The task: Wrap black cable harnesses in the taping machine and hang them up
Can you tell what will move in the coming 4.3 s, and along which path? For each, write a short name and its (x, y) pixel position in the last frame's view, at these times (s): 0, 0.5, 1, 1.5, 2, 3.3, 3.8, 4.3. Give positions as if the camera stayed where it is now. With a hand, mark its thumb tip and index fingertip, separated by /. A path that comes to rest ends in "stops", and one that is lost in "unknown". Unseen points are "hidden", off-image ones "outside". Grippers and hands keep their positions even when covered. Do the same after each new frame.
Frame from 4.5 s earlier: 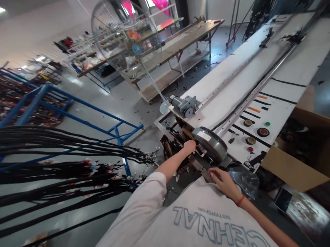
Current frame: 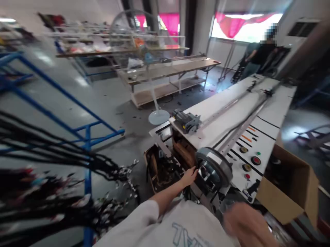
black cable harness: (227, 137) (223, 143) (228, 140) (226, 143) (224, 144) (199, 196) (187, 198) (185, 193)
left hand: (199, 169)/(200, 173) (194, 172)/(192, 175) (193, 171)/(193, 173) (194, 172)/(192, 172) (194, 167)/(192, 171) (198, 183)/(189, 191) (161, 215)/(150, 231) (200, 170)/(200, 183)

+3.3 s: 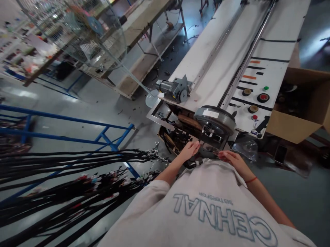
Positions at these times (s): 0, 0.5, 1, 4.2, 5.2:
black cable harness: (206, 150) (196, 155) (194, 152) outside outside
left hand: (200, 141)/(196, 149) (180, 172)/(178, 182) (200, 129)/(205, 140) outside outside
right hand: (224, 152)/(219, 154) (208, 124)/(212, 127) (185, 173)/(191, 168) unknown

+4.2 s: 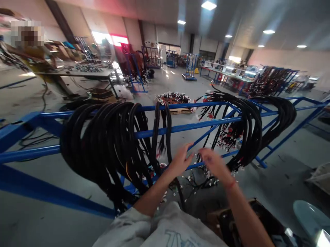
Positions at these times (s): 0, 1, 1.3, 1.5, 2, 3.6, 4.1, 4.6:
black cable harness: (178, 189) (217, 166) outside outside outside hidden hidden hidden
left hand: (195, 155)/(196, 148) (213, 154)/(217, 154) outside outside outside unknown

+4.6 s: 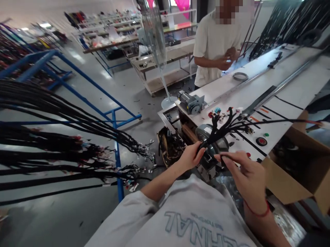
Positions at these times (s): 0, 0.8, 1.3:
black cable harness: (205, 144) (224, 171) (220, 185)
left hand: (205, 149)/(204, 151) (221, 173)/(206, 181) (214, 186)/(208, 193)
right hand: (228, 164)/(222, 165) (234, 172)/(233, 170) (212, 177)/(213, 179)

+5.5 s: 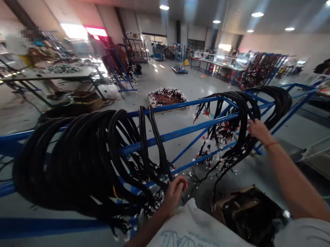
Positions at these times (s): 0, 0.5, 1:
left hand: (186, 181)/(186, 185) (194, 164)/(195, 170) (228, 147)/(227, 148)

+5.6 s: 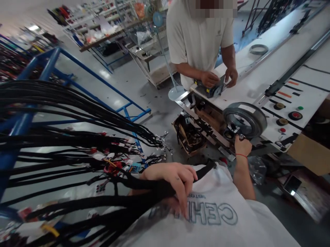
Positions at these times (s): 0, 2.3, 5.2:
black cable harness: (162, 189) (168, 183) (212, 183)
left hand: (178, 218)/(174, 219) (186, 209)/(181, 211) (230, 138)/(226, 135)

